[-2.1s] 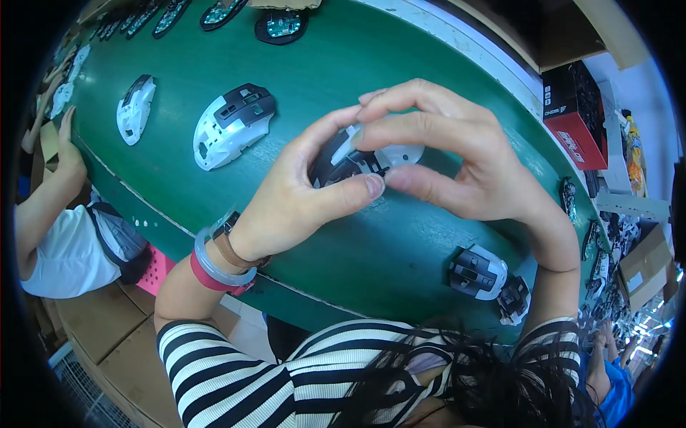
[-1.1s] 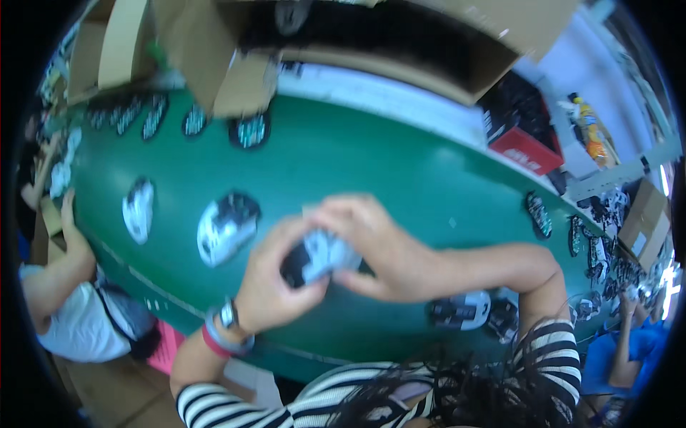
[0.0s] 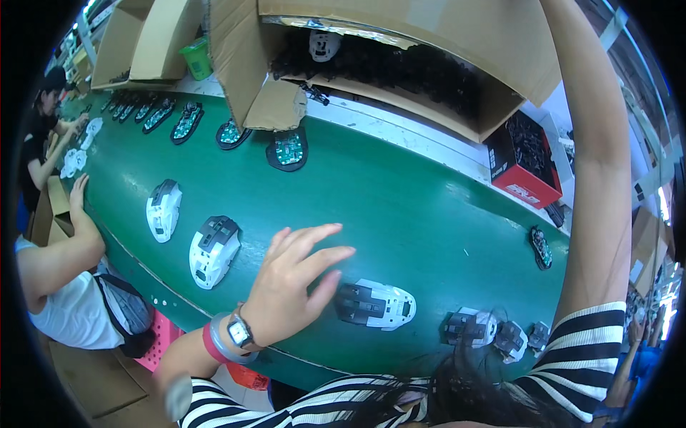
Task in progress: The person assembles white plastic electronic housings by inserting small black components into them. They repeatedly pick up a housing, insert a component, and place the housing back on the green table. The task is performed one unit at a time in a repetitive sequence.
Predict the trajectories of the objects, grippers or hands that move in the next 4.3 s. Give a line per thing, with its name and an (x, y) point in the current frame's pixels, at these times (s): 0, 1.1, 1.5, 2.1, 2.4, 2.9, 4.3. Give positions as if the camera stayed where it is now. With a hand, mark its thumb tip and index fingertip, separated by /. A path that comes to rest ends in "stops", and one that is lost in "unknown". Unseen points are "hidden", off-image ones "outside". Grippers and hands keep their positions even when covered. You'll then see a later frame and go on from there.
white and black mouse housing: hidden (372, 200) (353, 200) (328, 230) (360, 238) (348, 226) (316, 244)
small black plastic insert: hidden hidden hidden (397, 187) (350, 207) (348, 230) (322, 241)
left hand: (330, 279)/(346, 254) (371, 257)/(388, 191) (340, 227)/(365, 194) (284, 224)/(325, 228) (338, 246)/(319, 185) (334, 214)/(330, 186) (313, 248)/(321, 210)
right hand: outside (426, 94)/(429, 94) (434, 101)/(434, 101) (417, 201)/(416, 191) (374, 214)/(371, 204) (358, 227)/(355, 221) (356, 246)/(328, 216)

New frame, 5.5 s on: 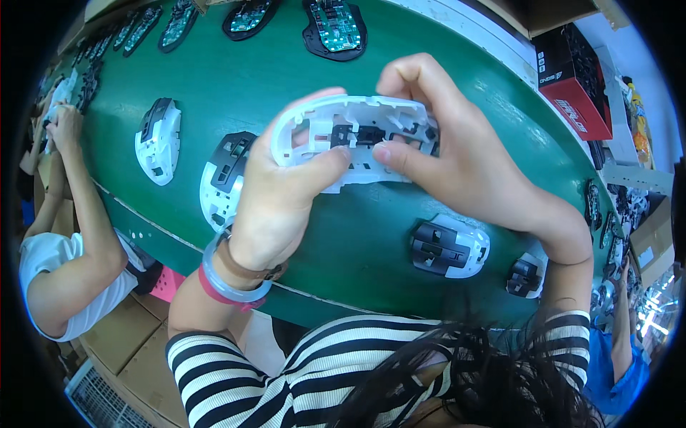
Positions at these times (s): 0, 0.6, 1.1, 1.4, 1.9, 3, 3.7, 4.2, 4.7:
white and black mouse housing: (354, 141) (322, 127) (326, 130) (336, 127) (314, 133) (396, 109) (391, 129) (359, 128) (351, 126)
small black plastic insert: (359, 137) (346, 126) hidden hidden hidden hidden hidden hidden hidden
black side button piece: hidden hidden hidden hidden hidden hidden (408, 121) (372, 125) (360, 151)
left hand: (347, 152)/(337, 92) (324, 129)/(317, 83) (325, 125)/(327, 93) (319, 128)/(323, 89) (313, 134)/(309, 78) (366, 157)/(339, 66) (387, 163)/(384, 99) (372, 164)/(367, 96) (358, 173)/(313, 55)
right hand: (388, 154)/(382, 107) (376, 156)/(338, 103) (378, 163)/(350, 119) (369, 163)/(342, 119) (373, 171)/(329, 130) (574, 76)/(574, 70) (425, 126)/(412, 101) (390, 137)/(375, 92) (368, 178)/(366, 107)

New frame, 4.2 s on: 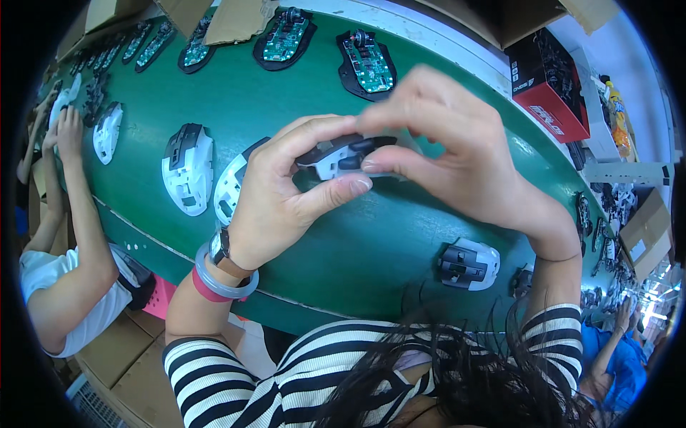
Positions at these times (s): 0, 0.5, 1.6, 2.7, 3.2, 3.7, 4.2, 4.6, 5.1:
white and black mouse housing: (354, 156) (340, 156) (423, 247) stops
white and black mouse housing: (234, 182) (234, 182) (311, 144) (286, 157) (291, 172) (279, 156) (267, 151) (291, 162) (295, 152)
small black plastic insert: hidden hidden (368, 106) (299, 156) (301, 168) (292, 150) (291, 157) (290, 163) (280, 156)
black side button piece: (364, 151) (353, 176) hidden hidden hidden hidden hidden hidden hidden
left hand: (364, 187)/(359, 120) (353, 197)/(307, 79) (281, 138)/(323, 112) (295, 188)/(314, 116) (291, 197)/(310, 122) (286, 162)/(291, 133) (268, 151)/(277, 127) (256, 159)/(296, 121) (263, 170)/(312, 132)
right hand: (382, 161)/(368, 119) (362, 201)/(357, 131) (382, 109)/(392, 87) (322, 162)/(310, 135) (334, 200)/(315, 146) (324, 179)/(284, 134) (321, 168)/(288, 141) (546, 61)/(553, 57) (560, 65)/(562, 62)

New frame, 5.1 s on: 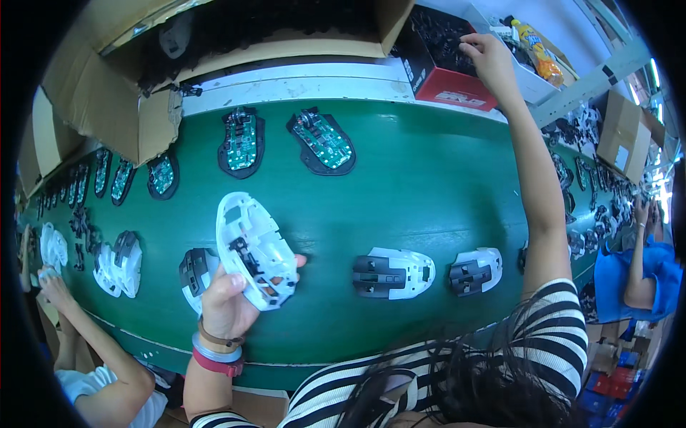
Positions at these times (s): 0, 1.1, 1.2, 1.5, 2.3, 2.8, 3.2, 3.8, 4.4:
white and black mouse housing: (255, 250) (238, 257) (239, 247) (251, 257) (314, 306) stops
white and black mouse housing: (198, 278) (198, 278) (198, 278) (198, 278) (179, 272) (209, 244) (208, 251) (209, 257) (200, 260)
small black plastic insert: hidden hidden hidden hidden hidden (246, 159) (235, 255) (210, 253) (200, 254)
black side button piece: hidden (237, 268) (228, 251) (249, 266) hidden hidden hidden hidden hidden
left hand: (235, 277)/(264, 224) (264, 282)/(250, 224) (251, 271)/(244, 218) (260, 281)/(249, 230) (201, 298)/(171, 254) (169, 245)/(197, 206) (181, 257)/(209, 213) (209, 264)/(206, 227) (204, 265)/(201, 236)
right hand: (461, 45)/(463, 40) (266, 255)/(234, 257) (255, 245)/(217, 229) (268, 270)/(245, 218) (333, 37)/(328, 23) (263, 168)/(247, 159) (259, 261)/(240, 246) (238, 257)/(227, 239) (231, 257)/(198, 250)

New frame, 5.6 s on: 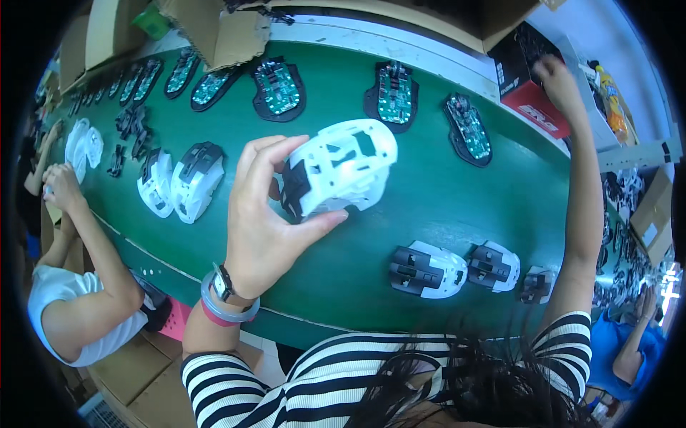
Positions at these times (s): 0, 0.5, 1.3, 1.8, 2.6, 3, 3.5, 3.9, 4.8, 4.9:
white and black mouse housing: (339, 169) (319, 181) (326, 193) (296, 199) (282, 192) (276, 186) (277, 182) (339, 254) stops
white and black mouse housing: (197, 181) (197, 181) (197, 181) (197, 181) (197, 181) (197, 181) (197, 181) (285, 243) (177, 193) (185, 193)
black side button piece: hidden hidden hidden (294, 203) (286, 190) (280, 184) (284, 205) hidden hidden hidden
left hand: (325, 219)/(295, 145) (316, 216)/(294, 143) (325, 228)/(322, 167) (323, 229)/(312, 174) (308, 220)/(285, 161) (290, 212)/(260, 137) (278, 216)/(233, 126) (282, 261)/(309, 182) (170, 199)/(162, 166) (141, 177)/(174, 153)
right hand: (528, 69)/(527, 64) (516, 74)/(511, 72) (539, 54)/(537, 37) (317, 188)/(282, 162) (297, 191)/(303, 173) (293, 195)/(290, 159) (290, 225)/(288, 152) (419, 297)/(398, 225) outside outside

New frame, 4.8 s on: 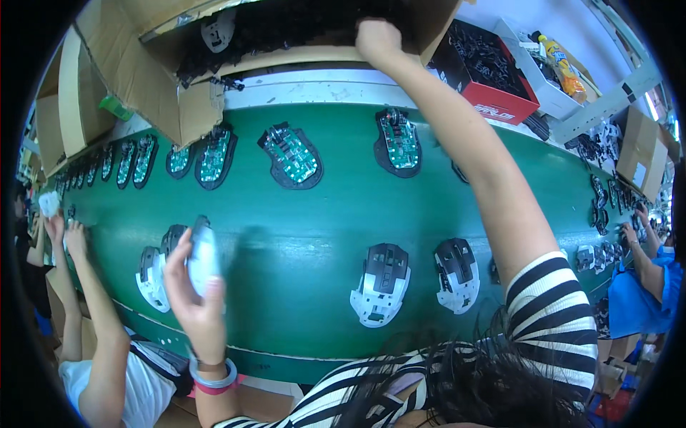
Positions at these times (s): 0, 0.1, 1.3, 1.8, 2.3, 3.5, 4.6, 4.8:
white and black mouse housing: (204, 260) (214, 260) (267, 217) (269, 221) (267, 241) (257, 253) (275, 250) (263, 233)
small black plastic insert: hidden hidden (352, 161) (306, 222) (263, 243) (251, 254) (261, 254) (249, 248)
left hand: (209, 271)/(191, 240) (177, 256)/(204, 228) (243, 239)/(247, 205) (265, 249)/(243, 195) (263, 244)/(239, 216) (253, 257)/(237, 216) (244, 277)/(274, 209) (259, 272)/(264, 206)
right hand: (359, 36)/(361, 35) (368, 37)/(369, 36) (372, 153)/(368, 142) (329, 225)/(331, 218) (287, 251)/(285, 233) (276, 259)/(244, 236) (471, 77)/(470, 75) (477, 68)/(477, 62)

